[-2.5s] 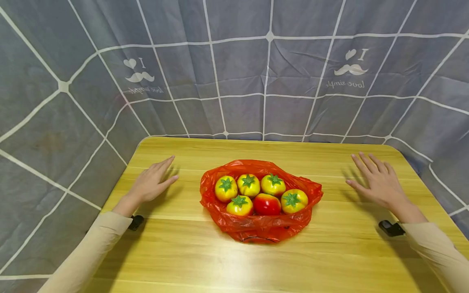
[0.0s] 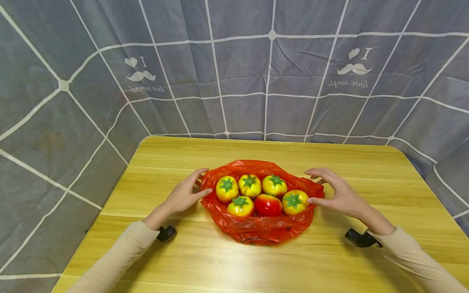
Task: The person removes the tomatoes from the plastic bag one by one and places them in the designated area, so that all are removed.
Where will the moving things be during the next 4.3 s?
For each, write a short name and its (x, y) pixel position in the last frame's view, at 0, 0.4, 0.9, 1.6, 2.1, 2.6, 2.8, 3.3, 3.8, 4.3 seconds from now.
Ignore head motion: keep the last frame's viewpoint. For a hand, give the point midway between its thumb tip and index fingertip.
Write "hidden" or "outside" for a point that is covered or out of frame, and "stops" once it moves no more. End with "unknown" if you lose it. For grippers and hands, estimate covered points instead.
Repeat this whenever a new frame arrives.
right hand: (304, 188) (300, 194) (295, 198) (294, 201) (293, 203) (293, 203) (293, 202) (292, 202) (291, 199) (290, 203)

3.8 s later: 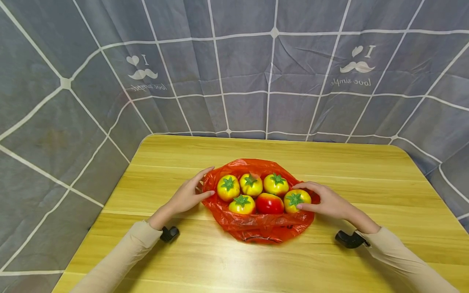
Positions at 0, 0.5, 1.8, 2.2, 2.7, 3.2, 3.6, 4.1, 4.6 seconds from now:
yellow-red tomato with green stem: (297, 201) (297, 201) (298, 201) (299, 200) (299, 198) (300, 197) (302, 195) (305, 193) (311, 191)
right hand: (293, 198) (291, 202) (292, 204) (293, 202) (293, 199) (295, 196) (297, 195) (301, 192) (306, 191)

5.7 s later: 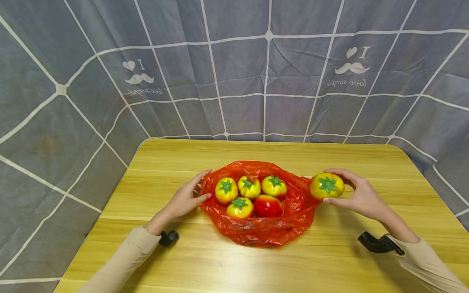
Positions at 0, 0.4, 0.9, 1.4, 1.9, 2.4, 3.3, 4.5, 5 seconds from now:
yellow-red tomato with green stem: (327, 186) (332, 185) (339, 184) (341, 187) stops
right hand: (323, 186) (328, 185) (336, 184) (339, 187) (335, 188) (334, 190) (336, 190) (341, 189) (342, 188)

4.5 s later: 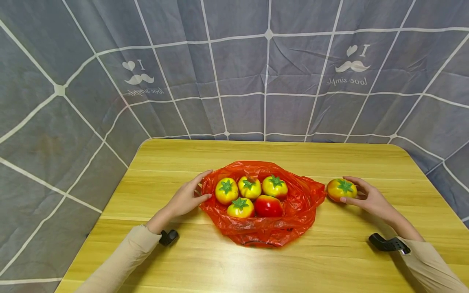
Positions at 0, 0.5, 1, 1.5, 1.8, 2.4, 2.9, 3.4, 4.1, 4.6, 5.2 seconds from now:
right hand: (342, 188) (343, 188) (345, 187) (351, 181) (354, 180) (346, 178) (337, 179) (328, 181) (313, 179) (301, 183) (286, 189)

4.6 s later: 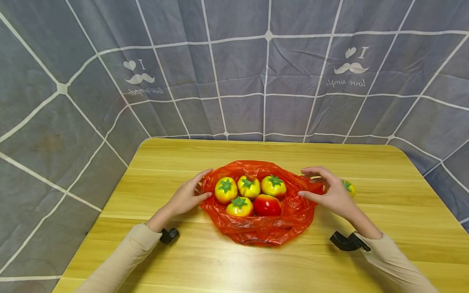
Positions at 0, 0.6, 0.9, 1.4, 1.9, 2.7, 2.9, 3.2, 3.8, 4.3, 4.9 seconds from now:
right hand: (300, 183) (285, 188) (281, 190) (277, 195) (274, 197) (272, 206) (270, 208) (268, 208) (268, 208) (266, 211) (266, 212)

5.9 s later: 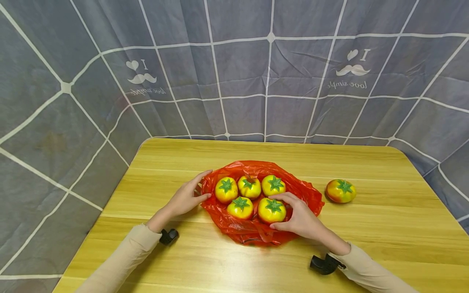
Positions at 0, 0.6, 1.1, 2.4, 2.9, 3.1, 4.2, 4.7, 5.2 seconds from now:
yellow-red tomato with green stem: (272, 210) (276, 208) (279, 208) (300, 198) (315, 196) (322, 196) (345, 195) (355, 194) (363, 194)
right hand: (267, 212) (270, 210) (273, 210) (295, 201) (310, 199) (317, 199) (342, 198) (351, 197) (360, 197)

